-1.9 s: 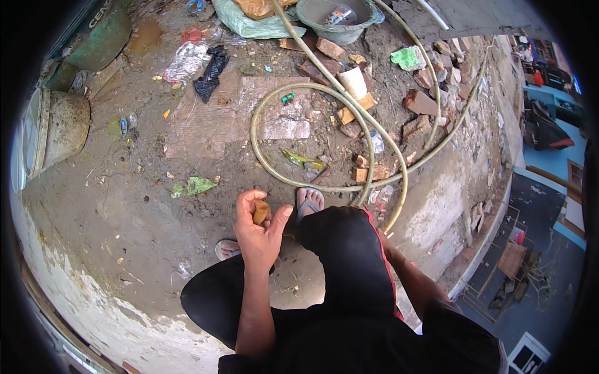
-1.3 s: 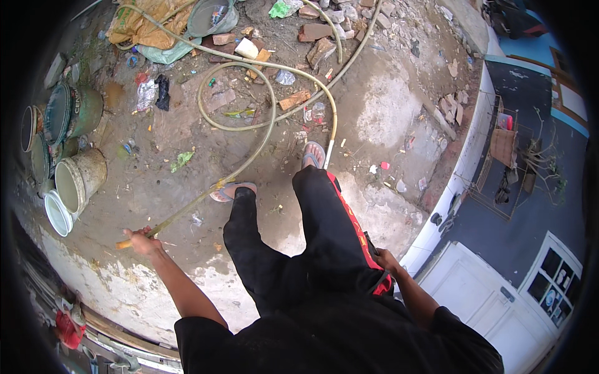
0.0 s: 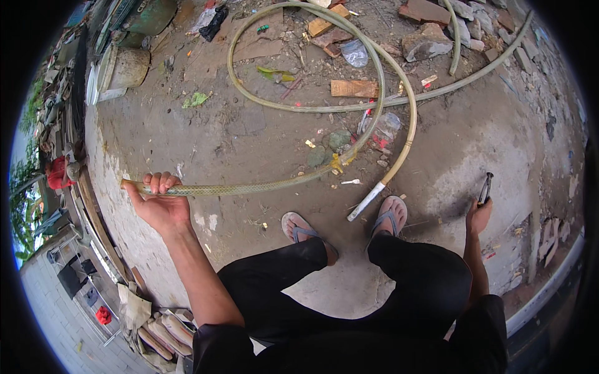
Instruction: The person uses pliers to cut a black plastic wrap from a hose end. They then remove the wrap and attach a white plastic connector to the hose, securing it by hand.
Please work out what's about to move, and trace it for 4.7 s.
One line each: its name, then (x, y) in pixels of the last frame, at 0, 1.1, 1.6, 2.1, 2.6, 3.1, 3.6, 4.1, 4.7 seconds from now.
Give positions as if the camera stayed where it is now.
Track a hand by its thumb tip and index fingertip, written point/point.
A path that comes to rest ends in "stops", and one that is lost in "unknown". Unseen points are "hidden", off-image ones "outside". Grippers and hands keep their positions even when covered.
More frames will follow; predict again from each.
greenish braided hose with brown end: (192, 191) (240, 180) (255, 188) (273, 186) (281, 196) (297, 199) (311, 194) (315, 189) (316, 193)
white PVC connector pipe on a yellowish hose: (366, 202) (287, 232) (305, 230) (310, 231) (312, 229) (331, 222) (335, 224) (338, 216) (342, 218)
left hand: (122, 188)/(145, 185) (212, 175)/(237, 185) (235, 183)/(244, 198) (252, 181)/(257, 195) (262, 187)/(261, 202) (282, 193)/(278, 203) (292, 188)/(289, 204) (309, 193)/(300, 193) (314, 202)/(317, 203)
right hand: (475, 197)/(488, 196) (360, 178)/(354, 128) (354, 190)/(357, 152) (357, 189)/(356, 150) (361, 189)/(371, 160) (360, 199)/(376, 172) (346, 199)/(359, 178) (346, 193)/(362, 172) (350, 196)/(362, 175)

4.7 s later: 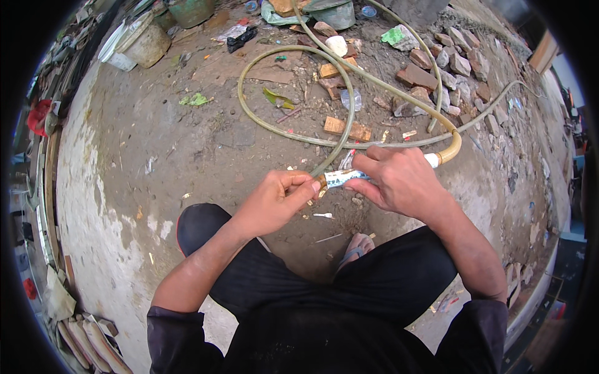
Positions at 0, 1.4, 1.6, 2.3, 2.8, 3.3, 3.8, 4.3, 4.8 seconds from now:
greenish braided hose with brown end: (319, 181) (334, 205) (330, 200) (325, 199) (314, 153) (291, 174) (302, 192) (251, 118) (132, 148)
white PVC connector pipe on a yellowish hose: (367, 173) (373, 192) (373, 188) (372, 188) (367, 168) (361, 177) (381, 169) (480, 83) (405, 147)
left hand: (317, 188)/(315, 196) (328, 209)/(318, 218) (325, 204)/(318, 210) (325, 209)/(309, 198) (308, 149)/(315, 167) (295, 151)/(299, 181) (301, 182)/(317, 200) (273, 114)/(262, 100) (176, 125)/(149, 157)
right hand: (353, 186)/(365, 170) (358, 213)/(370, 185) (354, 207)/(364, 180) (351, 203)/(366, 180) (347, 181)/(364, 163) (342, 195)/(364, 178) (374, 182)/(380, 170) (483, 90)/(457, 76) (391, 160)/(406, 141)

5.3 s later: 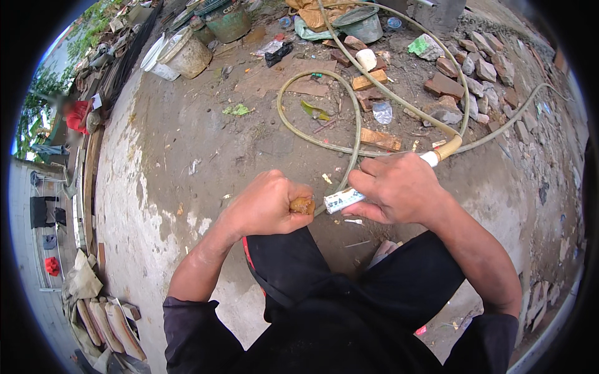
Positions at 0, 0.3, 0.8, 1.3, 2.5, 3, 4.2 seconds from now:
greenish braided hose with brown end: (301, 205) (307, 205) (310, 217) (316, 210) (308, 207) (316, 203) (314, 200)
white PVC connector pipe on a yellowish hose: (363, 190) (354, 189) (353, 206) (360, 202) (359, 197) (363, 196) (363, 194)
left hand: (306, 216)/(300, 209) (310, 216)/(303, 210) (311, 224)/(306, 222) (314, 217)/(318, 209) (318, 208)/(314, 207) (323, 205)/(325, 201) (320, 201)/(320, 208)
right hand: (347, 213)/(366, 186) (336, 214)/(356, 188) (335, 224)/(353, 203) (340, 217)/(362, 202) (339, 212)/(360, 197) stops

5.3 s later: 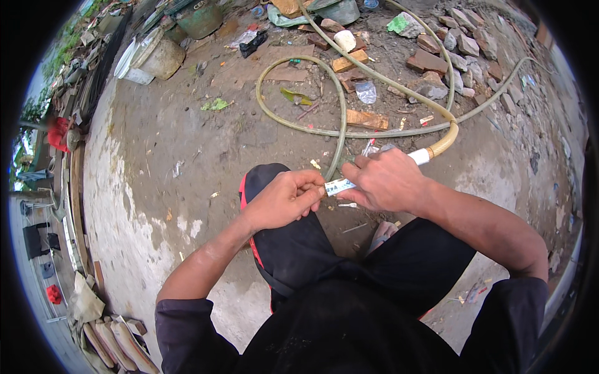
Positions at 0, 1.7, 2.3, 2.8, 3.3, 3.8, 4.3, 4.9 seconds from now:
greenish braided hose with brown end: (314, 190) (277, 196) (280, 211) (291, 222) (312, 225) (316, 213) (321, 201) (323, 193)
white PVC connector pipe on a yellowish hose: (362, 179) (345, 169) (336, 189) (345, 202) (350, 206) (358, 195) (354, 189) (352, 186)
left hand: (321, 190)/(322, 197) (286, 202)/(277, 189) (282, 221)/(284, 206) (300, 231)/(300, 224) (316, 231)/(302, 219) (307, 216)/(301, 205) (308, 207)/(304, 199) (308, 195)/(305, 190)
right hand: (343, 196)/(359, 175) (331, 189)/(348, 164) (326, 214)/(343, 180) (334, 222)/(345, 194) (342, 223)/(357, 198) (347, 215)/(359, 191) (343, 206)/(355, 181) (335, 197)/(358, 189)

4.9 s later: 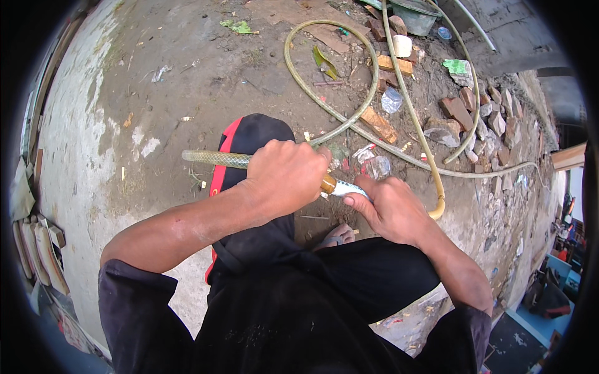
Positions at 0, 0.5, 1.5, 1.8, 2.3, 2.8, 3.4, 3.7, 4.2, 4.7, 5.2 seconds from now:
greenish braided hose with brown end: (328, 183) (331, 179) (328, 172) (328, 176) (330, 165) (334, 168) (341, 151) (334, 150) (334, 156) (321, 171) (321, 169)
white PVC connector pipe on a yellowish hose: (365, 194) (369, 194) (370, 190) (369, 193) (370, 185) (369, 182) (382, 172) (380, 170) (378, 172) (373, 183) (374, 185)
left hand: (311, 177)/(310, 169) (312, 174)/(313, 168) (315, 167)/(310, 159) (316, 167)/(314, 161) (321, 158)/(314, 150) (334, 177)/(327, 157) (341, 153)/(333, 154) (330, 145)/(326, 155) (331, 150)/(325, 162) (329, 193)/(318, 179) (320, 178)/(310, 166)
right hand: (345, 198)/(365, 198) (351, 193)/(366, 193) (347, 191)/(365, 188) (345, 196)/(367, 188) (348, 184)/(363, 187) (351, 184)/(366, 180) (359, 172)/(375, 167) (356, 170)/(375, 167) (353, 174)/(376, 171) (349, 191)/(367, 177) (350, 192)/(370, 181)

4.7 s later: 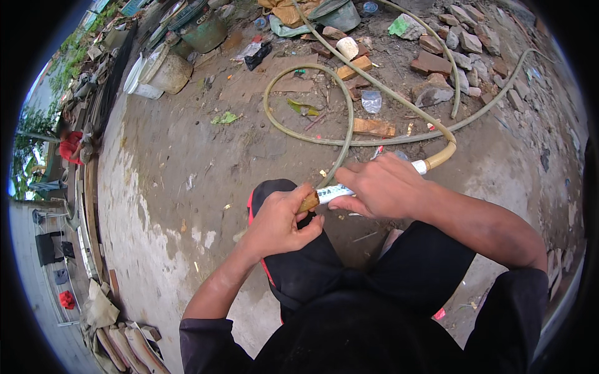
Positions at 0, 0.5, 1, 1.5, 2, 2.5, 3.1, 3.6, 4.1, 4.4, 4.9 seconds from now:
greenish braided hose with brown end: (308, 201) (315, 198) (317, 197) (326, 202) (322, 197) (322, 193) (323, 198) (326, 198) (258, 225) (259, 228) (259, 233)
white PVC connector pipe on a yellowish hose: (356, 186) (360, 187) (360, 185) (366, 192) (364, 186) (367, 184) (364, 188) (369, 189) (383, 178) (388, 174) (381, 179)
left hand: (322, 214)/(310, 208) (318, 205)/(307, 201) (323, 206)/(312, 204) (327, 210)/(313, 205) (327, 206)/(317, 205) (324, 199)/(320, 206) (326, 204)/(319, 211) (329, 205)/(324, 204) (348, 199)/(326, 204) (347, 186)/(331, 171) (325, 200)/(320, 187)
right hand: (336, 204)/(352, 184) (339, 204)/(358, 185) (338, 202)/(359, 184) (347, 206)/(362, 189) (343, 202)/(364, 184) (343, 202)/(364, 183) (344, 206)/(362, 185) (347, 210)/(369, 188) (355, 200)/(344, 177) (360, 196)/(343, 183) (349, 201)/(331, 188)

